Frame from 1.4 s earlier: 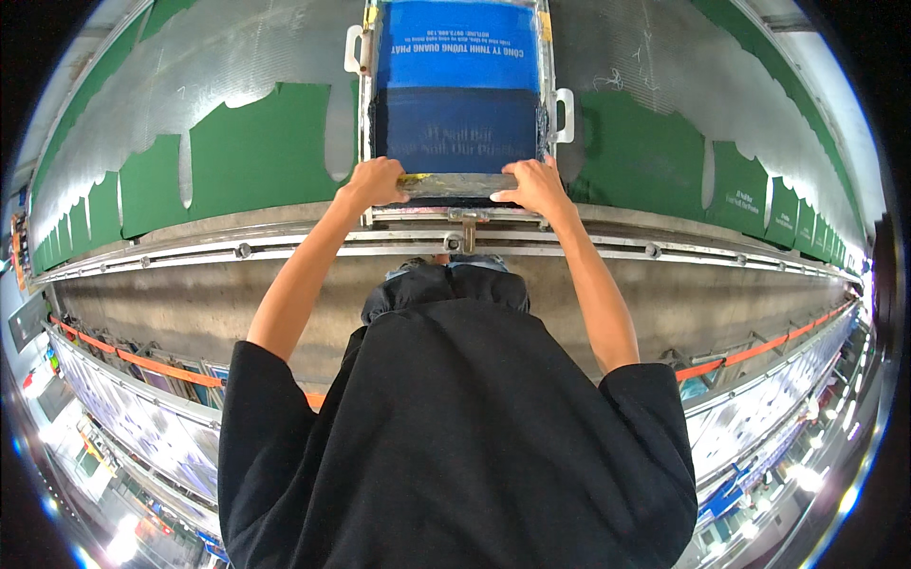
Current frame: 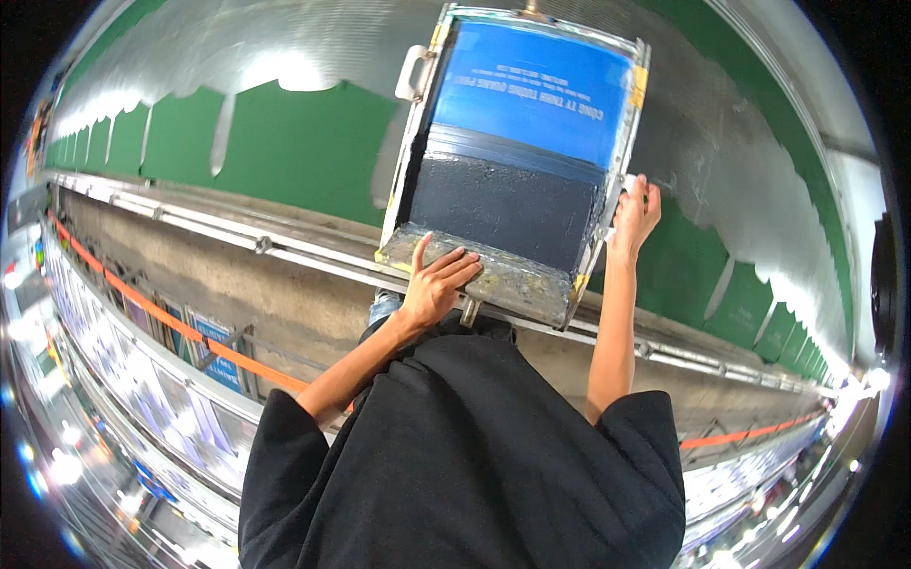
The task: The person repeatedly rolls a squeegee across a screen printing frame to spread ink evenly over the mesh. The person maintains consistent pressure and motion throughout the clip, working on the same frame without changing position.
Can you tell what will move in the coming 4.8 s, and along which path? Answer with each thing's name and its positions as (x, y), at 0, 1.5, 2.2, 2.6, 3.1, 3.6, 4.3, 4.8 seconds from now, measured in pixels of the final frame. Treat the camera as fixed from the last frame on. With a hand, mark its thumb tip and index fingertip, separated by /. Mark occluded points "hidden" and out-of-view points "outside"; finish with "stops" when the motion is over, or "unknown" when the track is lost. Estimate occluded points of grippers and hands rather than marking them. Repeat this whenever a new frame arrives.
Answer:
blue screen printing frame: (515, 151) (288, 107) (288, 107) (288, 107) (288, 107) (312, 110) (204, 99) (201, 102)
ink-stained squeegee: (481, 276) (286, 161) (292, 160) (285, 187) (289, 157) (292, 152) (185, 184) (173, 177)
left hand: (454, 280)/(479, 264) (246, 157)/(257, 150) (246, 160)/(259, 150) (251, 191)/(252, 176) (285, 162)/(293, 152) (276, 157)/(296, 148) (172, 190)/(182, 180) (164, 184)/(172, 174)
right hand: (641, 174)/(632, 189) (342, 174)/(338, 158) (349, 175)/(341, 158) (323, 203)/(322, 178) (293, 165)/(310, 147) (401, 104)/(401, 127) (251, 95)/(253, 110) (243, 96)/(248, 107)

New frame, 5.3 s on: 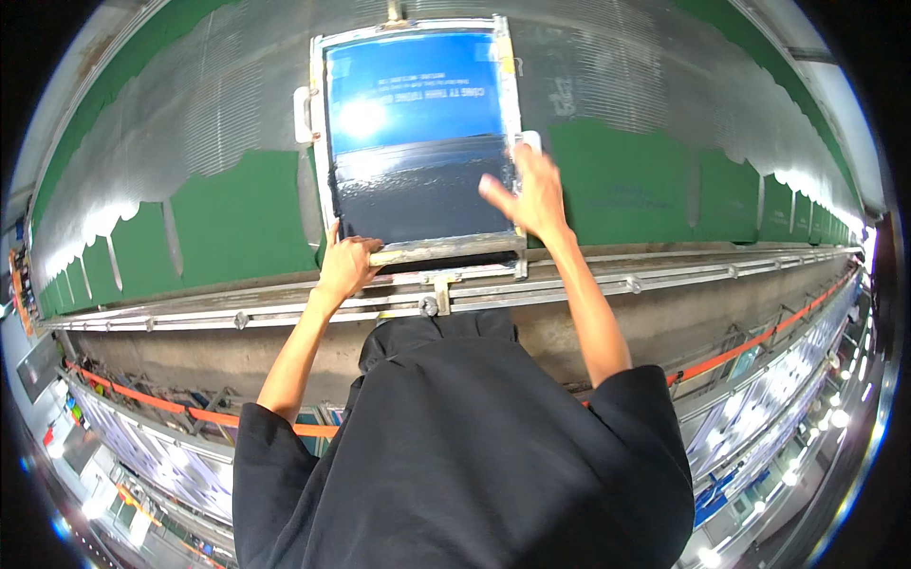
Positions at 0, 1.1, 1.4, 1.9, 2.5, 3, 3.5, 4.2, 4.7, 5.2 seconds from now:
blue screen printing frame: (420, 145) (420, 145) (420, 145) (420, 145) (426, 150) (347, 145) (266, 172) (228, 189) stops
ink-stained squeegee: (424, 250) (431, 202) (435, 243) (438, 250) (430, 196) (358, 269) (250, 278) (251, 281) (235, 208) (248, 270)
left hand: (380, 268)/(381, 243) (367, 222)/(376, 201) (377, 255)/(382, 239) (427, 259)/(433, 239) (412, 211)/(430, 187) (351, 284)/(360, 257) (246, 285)/(254, 267) (220, 293)/(227, 275) (203, 222)/(209, 208) (215, 287)/(221, 266)
right hand: (487, 186)/(510, 155) (500, 199)/(486, 186) (502, 249)/(491, 232) (461, 258)/(451, 245) (543, 123)/(542, 143) (467, 118)/(469, 136) (337, 145)/(341, 159) (289, 275)/(286, 263) (278, 199)/(273, 186) (290, 268)/(280, 258)

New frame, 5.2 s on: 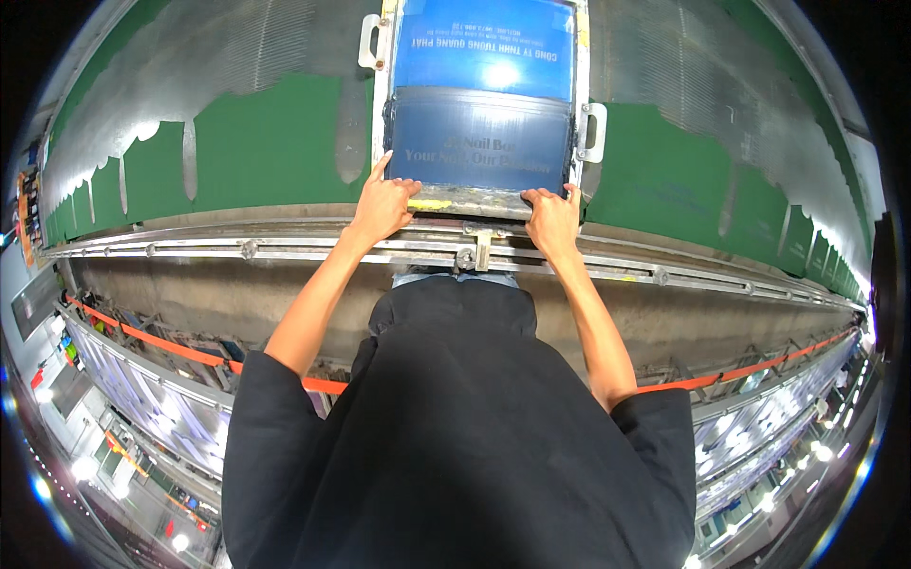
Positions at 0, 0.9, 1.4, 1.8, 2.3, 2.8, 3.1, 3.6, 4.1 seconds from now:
blue screen printing frame: (483, 94) (483, 94) (477, 90) (319, 95) (287, 104) (252, 111) stops
ink-stained squeegee: (471, 201) (484, 109) (470, 228) (310, 210) (263, 209) (265, 214) (259, 132) (265, 151) (262, 195)
left hand: (401, 212)/(416, 186) (464, 114)/(480, 102) (444, 244)/(465, 217) (295, 225)/(311, 202) (258, 220)/(270, 200) (228, 230)/(236, 208) (218, 149)/(227, 134) (225, 171)/(234, 153) (242, 212)/(241, 185)
right hand: (540, 212)/(526, 196) (586, 115)/(611, 108) (615, 87)/(614, 103) (429, 72)/(429, 87) (374, 77)/(382, 83) (308, 221)/(304, 199) (310, 119)/(308, 115) (319, 143)/(309, 136) (291, 202)/(282, 179)

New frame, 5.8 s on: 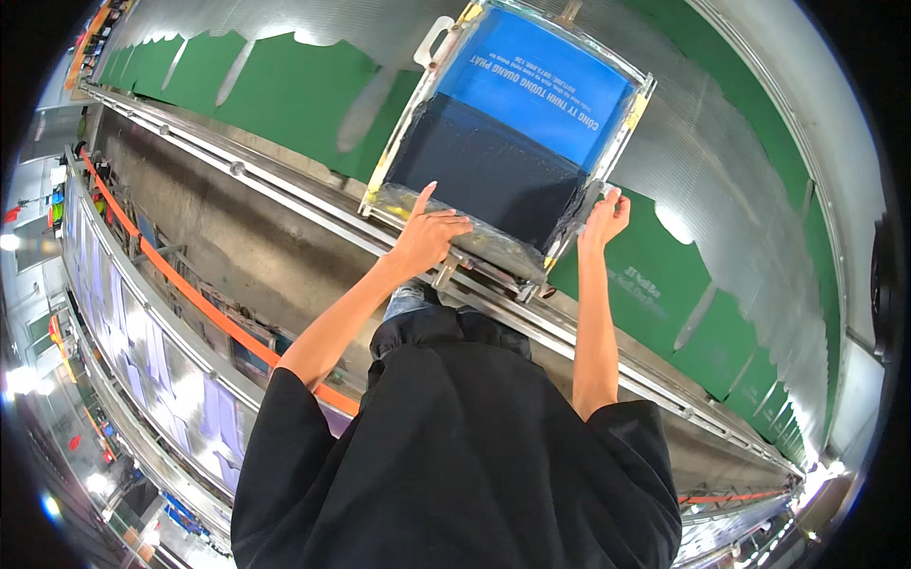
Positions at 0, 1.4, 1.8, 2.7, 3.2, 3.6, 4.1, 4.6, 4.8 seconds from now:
blue screen printing frame: (510, 138) (481, 125) (481, 125) (481, 125) (458, 106) (337, 71) (322, 70) (306, 66) (306, 66)
ink-stained squeegee: (458, 235) (474, 140) (434, 216) (479, 139) (390, 216) (274, 150) (267, 143) (284, 94) (300, 70)
left hand: (443, 238)/(468, 228) (418, 127)/(431, 117) (377, 200)/(396, 184) (461, 138)/(478, 135) (366, 219)/(397, 206) (261, 153)/(280, 142) (247, 141)/(262, 128) (253, 89)/(264, 83) (269, 70)/(278, 62)
right hand: (617, 187)/(606, 197) (532, 173)/(525, 160) (488, 249)/(484, 229) (590, 177)/(585, 186) (582, 142)/(569, 158) (413, 78)/(408, 87) (372, 80)/(393, 79) (321, 110)/(323, 97) (335, 81)/(337, 71)

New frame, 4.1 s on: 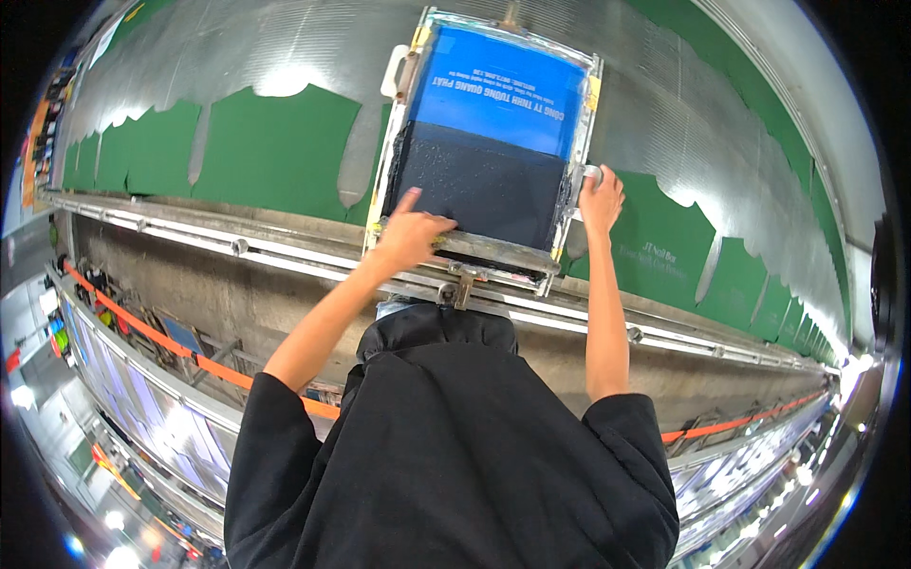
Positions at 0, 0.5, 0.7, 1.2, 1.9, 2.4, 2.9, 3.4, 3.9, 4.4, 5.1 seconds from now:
blue screen printing frame: (488, 142) (489, 143) (489, 143) (489, 143) (489, 143) (487, 147) (417, 116) (308, 114) (278, 114) stops
ink-stained squeegee: (467, 246) (478, 183) (487, 150) (463, 234) (474, 232) (480, 190) (383, 241) (259, 214) (256, 213) (273, 123) (259, 199)
left hand: (429, 244)/(447, 226) (415, 172)/(427, 162) (429, 143)/(435, 131) (399, 223)/(416, 209) (464, 228)/(473, 220) (462, 195)/(485, 184) (366, 248)/(389, 231) (256, 216)/(267, 206) (223, 215)/(234, 197) (241, 130)/(242, 124) (221, 196)/(232, 183)
right hand: (584, 174)/(597, 171) (545, 209)/(533, 189) (547, 172)/(541, 158) (528, 257)/(518, 237) (495, 243)/(497, 226) (598, 165)/(590, 178) (538, 128)/(533, 143) (395, 104)/(394, 119) (286, 223)/(299, 195) (324, 131)/(321, 119) (308, 211)/(302, 195)

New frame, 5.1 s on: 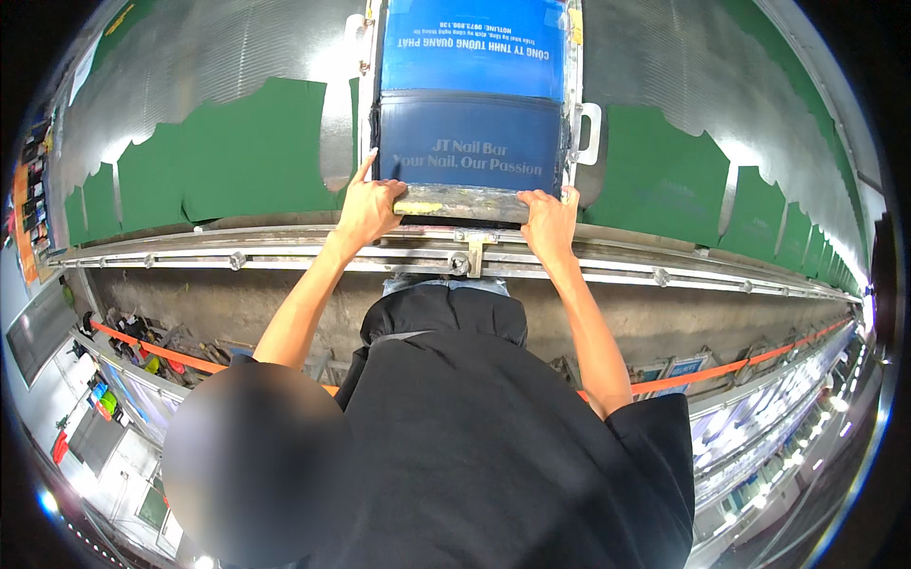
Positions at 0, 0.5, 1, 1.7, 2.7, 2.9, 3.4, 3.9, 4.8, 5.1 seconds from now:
blue screen printing frame: (473, 97) (473, 97) (473, 97) (394, 89) (247, 118) (239, 121) stops
ink-stained squeegee: (461, 203) (468, 208) (473, 115) (388, 222) (253, 218) (248, 224) (243, 136) (245, 137) (253, 222) (240, 136)
left hand: (392, 205)/(404, 186) (461, 218)/(475, 200) (463, 121)/(472, 110) (361, 240)/(384, 212) (219, 231)/(227, 208) (215, 239)/(221, 214) (208, 153)/(213, 141) (210, 155)/(217, 140) (245, 225)/(254, 209) (230, 147)/(241, 134)
right hand: (533, 214)/(522, 196) (496, 226)/(488, 202) (585, 122)/(597, 119) (523, 82)/(518, 101) (300, 106)/(330, 88) (279, 235)/(284, 194) (293, 130)/(287, 115) (294, 129)/(286, 118) (270, 226)/(261, 213) (260, 140)/(280, 110)

